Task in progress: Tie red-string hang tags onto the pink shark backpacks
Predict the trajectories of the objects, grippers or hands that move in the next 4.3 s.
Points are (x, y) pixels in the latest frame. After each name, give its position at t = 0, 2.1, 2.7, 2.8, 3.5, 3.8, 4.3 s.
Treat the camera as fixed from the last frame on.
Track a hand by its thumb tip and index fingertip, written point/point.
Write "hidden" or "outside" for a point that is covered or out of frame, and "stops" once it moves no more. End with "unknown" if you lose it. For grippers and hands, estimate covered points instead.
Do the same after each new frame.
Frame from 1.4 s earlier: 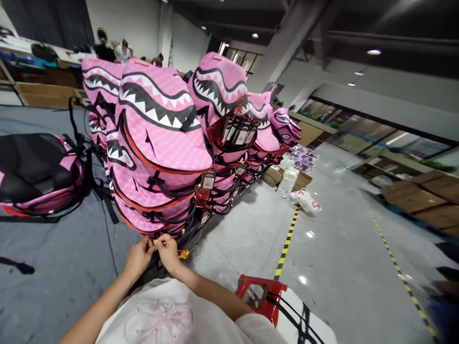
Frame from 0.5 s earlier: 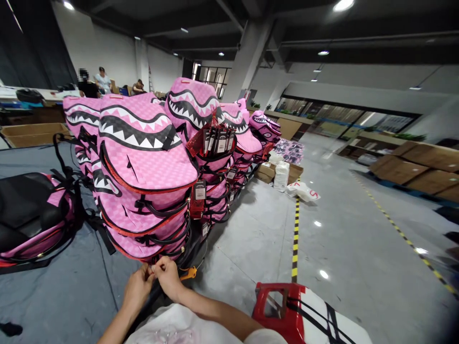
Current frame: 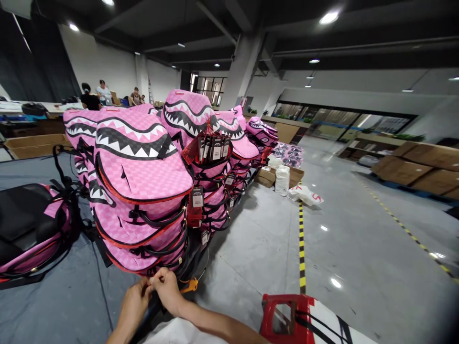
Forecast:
red hang tag with string: hidden (233, 208) (58, 331) outside (96, 303) (121, 291) (123, 292)
left hand: (151, 286)/(153, 289) (234, 154)/(227, 174) (76, 271)/(81, 257) (87, 276)/(96, 264) (130, 265)/(137, 262) (122, 291)/(128, 270) (120, 280)/(128, 271)

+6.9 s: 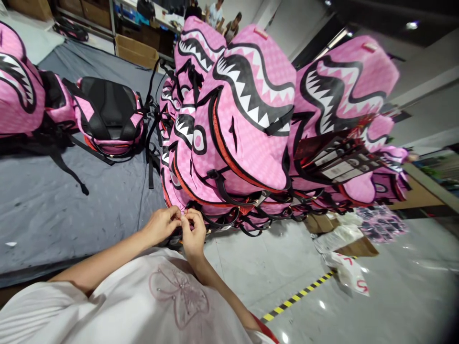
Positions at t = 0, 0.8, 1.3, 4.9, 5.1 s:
red hang tag with string: (176, 234) (174, 240) hidden (169, 219) (169, 219)
red hang tag with string: hidden hidden hidden (407, 280) (315, 268)
left hand: (177, 220)/(181, 221) (178, 219)/(179, 220) (179, 219)/(178, 219) outside (388, 245)/(350, 228)

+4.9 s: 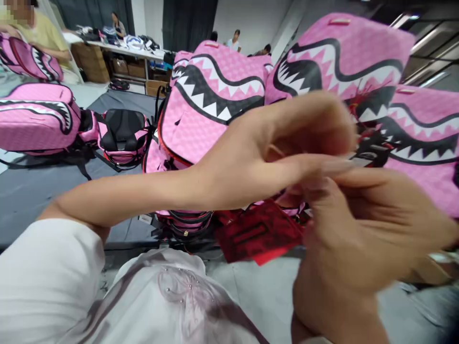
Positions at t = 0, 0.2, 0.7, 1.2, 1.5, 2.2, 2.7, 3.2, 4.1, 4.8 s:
red hang tag with string: (257, 232) (165, 215) (79, 201) (117, 194) (123, 188) (135, 176) (129, 169) (129, 176) (123, 188) (129, 184)
left hand: (403, 156)/(336, 157) (190, 174)/(184, 171) (92, 158)/(98, 162) (148, 164)/(151, 169) (157, 164)/(161, 169) (136, 169)/(142, 165) (138, 160)/(142, 160) (148, 167)/(151, 169) (153, 173)/(151, 172) (149, 174)/(152, 174)

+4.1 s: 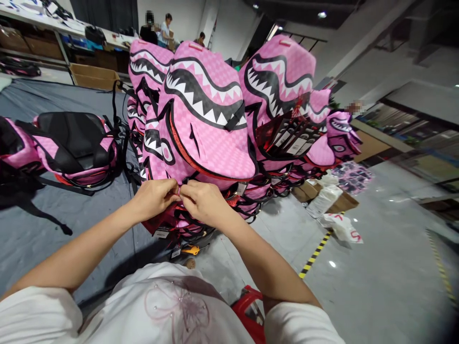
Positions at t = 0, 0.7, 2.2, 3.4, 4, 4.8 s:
red hang tag with string: (154, 224) (165, 218) hidden (162, 221) (172, 216) (177, 219)
left hand: (178, 195)/(174, 194) (181, 198)/(182, 197) (179, 193)/(179, 196) (185, 193)/(184, 197) (183, 195)/(182, 198) (186, 194)/(189, 195)
right hand: (181, 195)/(182, 198) (183, 193)/(179, 193) (185, 193)/(185, 196) (186, 190)/(187, 188) (189, 193)/(190, 191) (193, 192)/(193, 190)

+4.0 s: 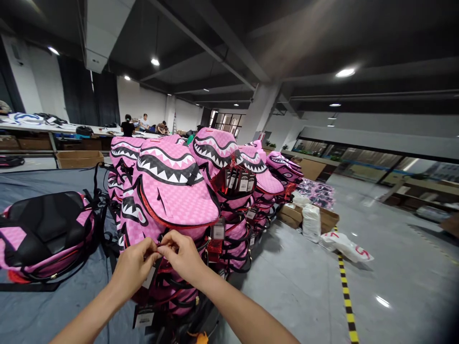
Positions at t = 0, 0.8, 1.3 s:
left hand: (156, 254)/(155, 258) (157, 253)/(162, 253) (159, 252)/(163, 251)

